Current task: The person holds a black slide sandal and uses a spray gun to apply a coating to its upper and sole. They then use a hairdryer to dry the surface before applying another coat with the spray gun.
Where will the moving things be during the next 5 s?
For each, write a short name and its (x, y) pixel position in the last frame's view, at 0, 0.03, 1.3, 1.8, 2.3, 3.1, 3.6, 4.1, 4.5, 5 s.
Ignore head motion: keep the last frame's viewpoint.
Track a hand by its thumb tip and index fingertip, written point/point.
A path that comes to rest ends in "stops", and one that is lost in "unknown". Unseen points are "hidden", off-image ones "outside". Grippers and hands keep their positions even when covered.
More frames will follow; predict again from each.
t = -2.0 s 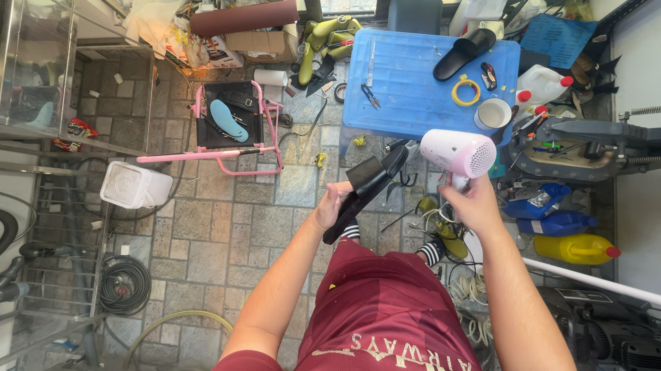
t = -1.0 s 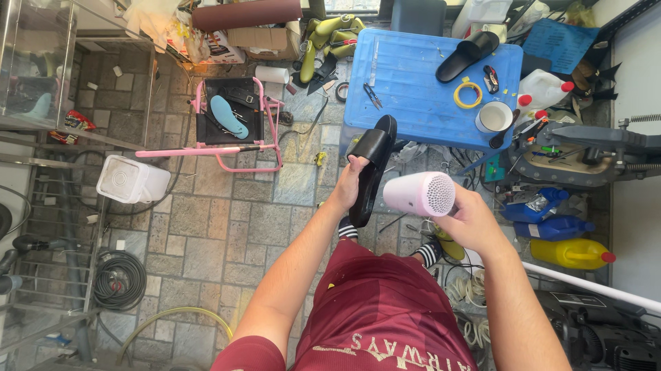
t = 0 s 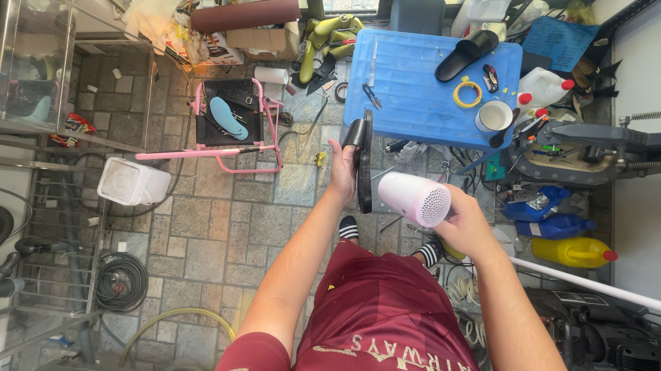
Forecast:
black slide sandal: (362, 158) (363, 158) (376, 153) (369, 148) (369, 160) (381, 191) (380, 194) (381, 194) (373, 188) (366, 198)
pink and white hairdryer: (414, 199) (414, 202) (464, 176) (418, 204) (479, 186) (494, 145) (468, 169) (467, 169) (456, 162) (434, 172)
left hand: (328, 141)/(367, 137) (326, 140)/(367, 136) (308, 150)/(370, 137) (306, 150)/(364, 135) (302, 150)/(362, 143) (377, 243)/(386, 210) (375, 243)/(384, 215) (375, 242)/(377, 222) (363, 227)/(372, 210) (346, 207)/(368, 205)
right hand: (424, 217)/(425, 193) (424, 219)/(424, 195) (444, 196)/(463, 173) (411, 227)/(414, 203) (465, 201)/(473, 183) (488, 167)/(488, 156) (478, 189)/(470, 185) (471, 188)/(467, 172) (458, 185)/(457, 170) (437, 190)/(441, 170)

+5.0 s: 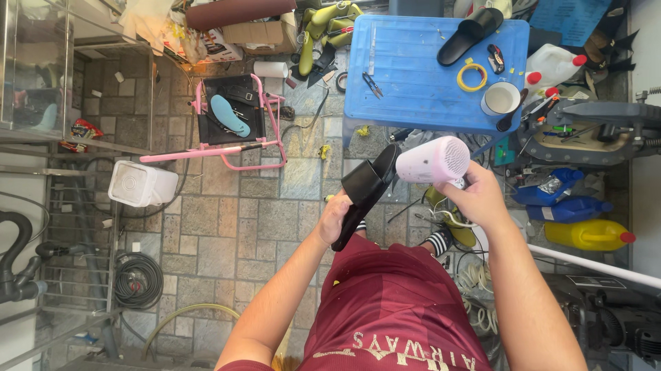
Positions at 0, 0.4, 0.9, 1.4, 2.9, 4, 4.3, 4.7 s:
black slide sandal: (366, 193) (369, 206) (384, 204) (373, 197) (361, 173) (356, 154) (356, 153) (361, 159)
pink and white hairdryer: (434, 163) (435, 151) (446, 143) (494, 131) (402, 190) (387, 201) (388, 199) (397, 190)
left hand: (345, 203)/(368, 199) (318, 187)/(367, 183) (321, 187)/(382, 185) (313, 177)/(374, 174) (327, 175)/(370, 163) (332, 155)/(364, 145) (331, 154)/(365, 142) (319, 152)/(367, 141)
right hand: (438, 181)/(441, 160) (435, 175)/(442, 154) (442, 166)/(451, 147) (486, 155)/(494, 141) (408, 213)/(412, 192) (395, 222)/(398, 202) (397, 220)/(404, 200) (404, 213)/(411, 195)

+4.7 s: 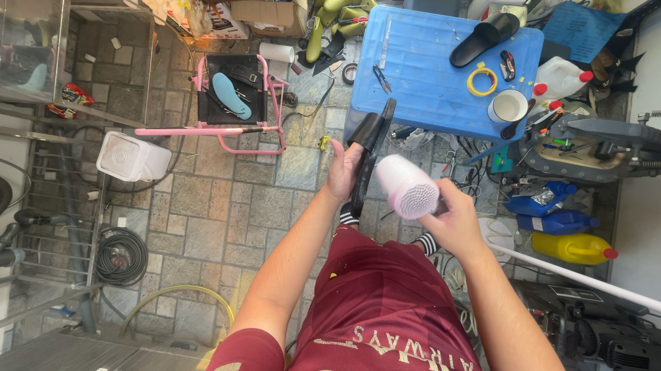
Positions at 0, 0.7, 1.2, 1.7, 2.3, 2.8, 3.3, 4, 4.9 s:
black slide sandal: (371, 153) (366, 148) (366, 150) (361, 151) (370, 189) (384, 190) (411, 172) (372, 184) (445, 159)
pink and white hairdryer: (407, 187) (405, 211) (467, 164) (449, 177) (475, 164) (544, 148) (634, 212) outside outside
left hand: (330, 141)/(378, 135) (305, 137)/(359, 126) (302, 147)/(359, 134) (300, 148)/(356, 134) (315, 166)/(366, 168) (343, 162)/(387, 177) (375, 139)/(419, 151) (333, 160)/(375, 159) (421, 116)/(451, 138)
right hand: (412, 211)/(421, 194) (409, 233)/(415, 195) (443, 190)/(468, 163) (436, 202)/(446, 179) (472, 173)/(465, 180) (486, 178)/(499, 162) (539, 226)/(553, 218) outside outside

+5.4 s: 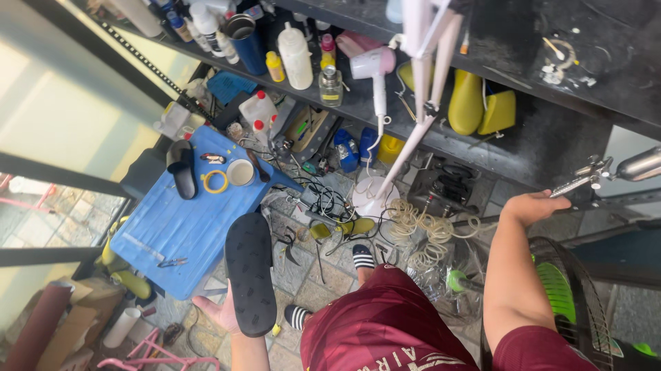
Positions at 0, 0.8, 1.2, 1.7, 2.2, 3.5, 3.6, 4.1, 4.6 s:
black slide sandal: (251, 273) (240, 307) (190, 356) outside (196, 364) (212, 355) (213, 356) (210, 359) (224, 343)
metal spray gun with cup: (604, 170) (456, 227) (321, 231) (227, 291) (212, 316) (212, 313) (211, 321) (219, 335) (224, 333)
left hand: (192, 300)/(237, 254) (175, 354)/(221, 288) outside/(185, 329) outside/(195, 357) outside/(212, 355) outside/(226, 354) outside/(227, 353) outside/(213, 341) (197, 370)/(231, 346)
right hand: (549, 190)/(560, 191) (411, 241)/(417, 219) (323, 259)/(320, 259) (243, 304)/(258, 298) (234, 323)/(243, 314) (237, 323)/(248, 314) (237, 328)/(248, 318) (247, 347)/(256, 337) (248, 346)/(265, 335)

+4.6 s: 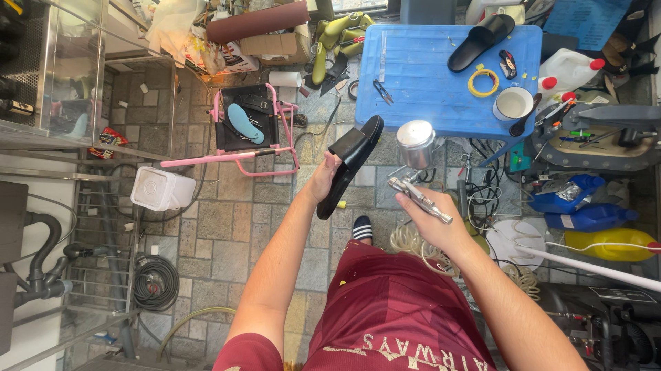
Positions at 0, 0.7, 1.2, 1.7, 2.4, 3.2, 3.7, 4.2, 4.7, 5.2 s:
black slide sandal: (350, 163) (354, 163) (355, 158) (356, 153) (351, 149) (349, 146) (339, 136) (335, 133) (338, 133) (348, 143)
metal spray gun with cup: (413, 171) (422, 168) (402, 183) (412, 176) (401, 179) (409, 172) (404, 179) (404, 176) (405, 168) (412, 189)
left hand: (326, 154)/(345, 169) (329, 150)/(342, 168) (331, 145)/(361, 146) (338, 143)/(362, 156) (339, 137)/(361, 147) (342, 139)/(348, 155) (337, 138)/(346, 135) (344, 143)/(338, 120) (347, 145)/(344, 124) (329, 135)/(347, 125)
right hand: (400, 196)/(407, 205) (408, 191)/(413, 196) (392, 209)/(400, 215) (400, 201)/(408, 213) (392, 206)/(398, 209) (397, 199)/(403, 204) (393, 205)/(401, 213) (394, 203)/(403, 211) (391, 194)/(393, 195) (406, 216)/(414, 223)

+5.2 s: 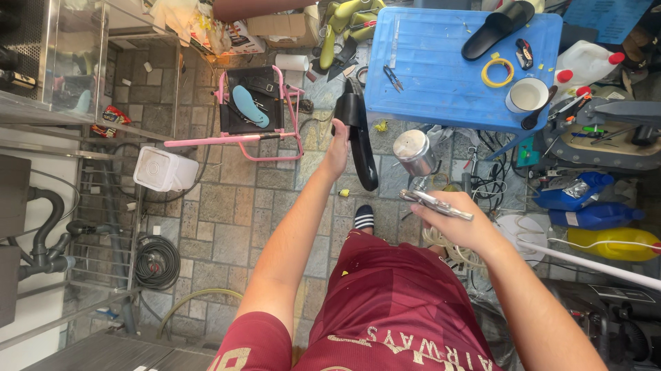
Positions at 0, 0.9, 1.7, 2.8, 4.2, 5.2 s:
black slide sandal: (355, 131) (359, 141) (355, 129) (353, 118) (361, 118) (362, 118)
metal spray gun with cup: (420, 180) (421, 174) (440, 178) (448, 172) (449, 172) (455, 177)
left hand: (337, 122)/(355, 112) (340, 113)/(364, 117) (310, 127)/(346, 106) (307, 123)/(341, 99) (309, 123)/(351, 99) (309, 126)/(355, 102)
right hand: (413, 208)/(421, 215) (414, 203)/(419, 203) (419, 204)/(424, 217) (425, 194)/(428, 206) (427, 195)/(428, 201) (430, 204)/(432, 220)

